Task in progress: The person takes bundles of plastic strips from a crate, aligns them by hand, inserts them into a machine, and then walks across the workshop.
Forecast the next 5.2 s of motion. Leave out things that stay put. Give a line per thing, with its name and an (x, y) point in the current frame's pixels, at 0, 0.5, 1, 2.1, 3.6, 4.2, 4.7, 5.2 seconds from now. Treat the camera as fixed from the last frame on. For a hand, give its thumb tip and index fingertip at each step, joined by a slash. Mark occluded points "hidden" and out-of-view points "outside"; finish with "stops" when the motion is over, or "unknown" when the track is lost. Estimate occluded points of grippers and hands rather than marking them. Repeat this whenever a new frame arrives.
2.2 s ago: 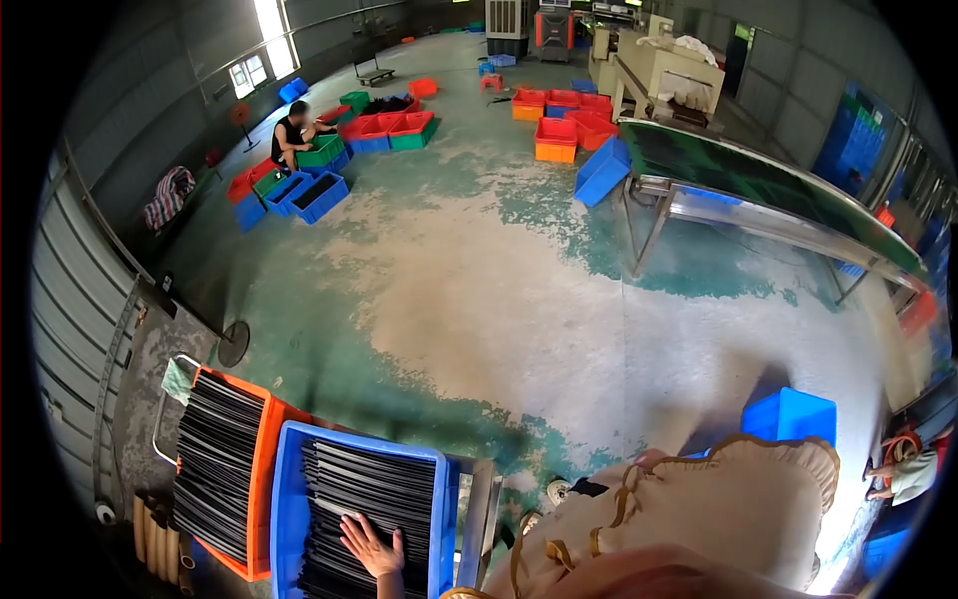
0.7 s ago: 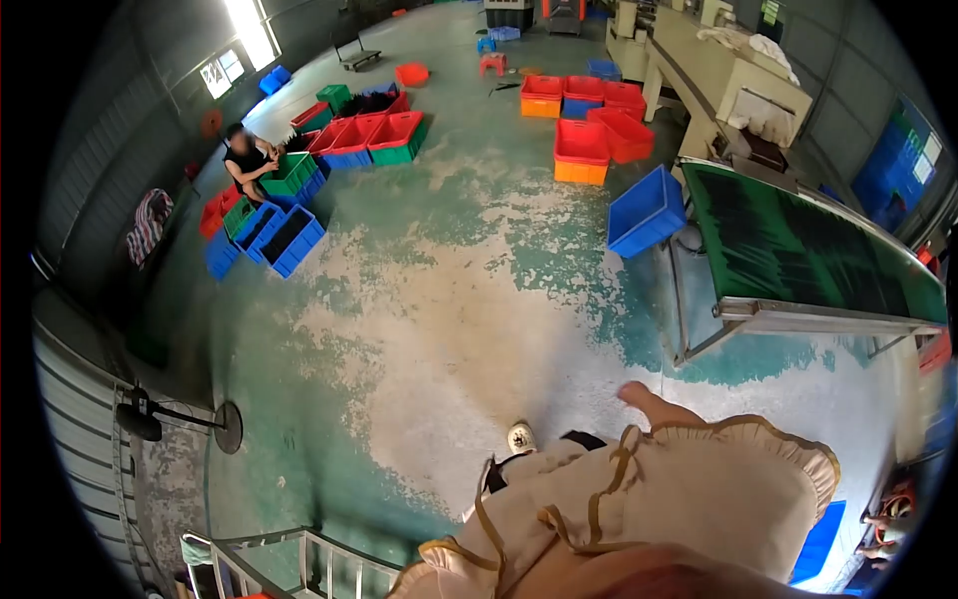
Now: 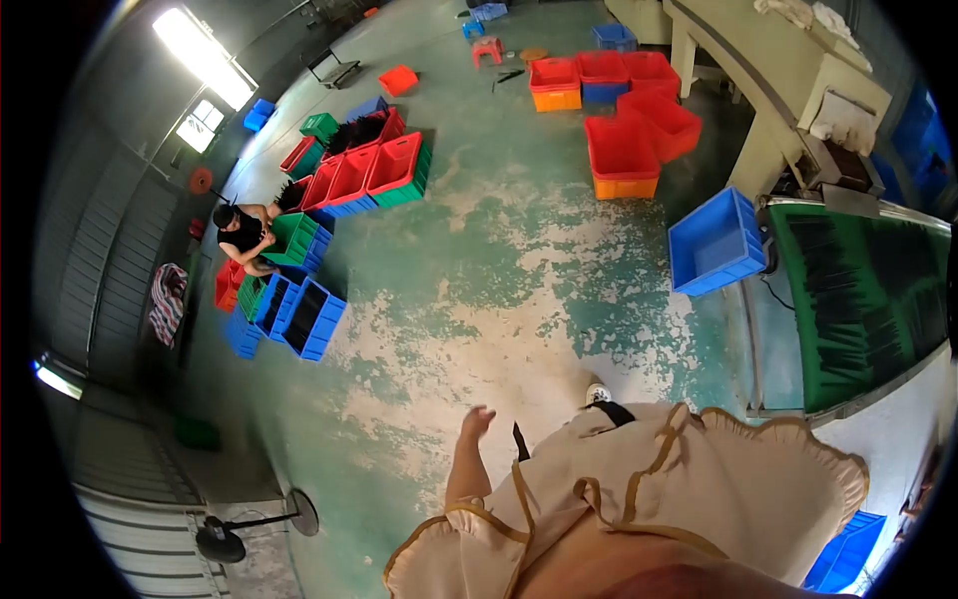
left hand: (494, 413)/(482, 409) (484, 401)/(484, 409) (456, 137)/(450, 138) (429, 72)/(430, 74) (487, 21)/(487, 25) (497, 16)/(496, 18) outside outside
right hand: (688, 419)/(694, 430) (564, 206)/(566, 207) (618, 202)/(621, 208) (540, 73)/(543, 76) (541, 23)/(543, 23) outside outside outside

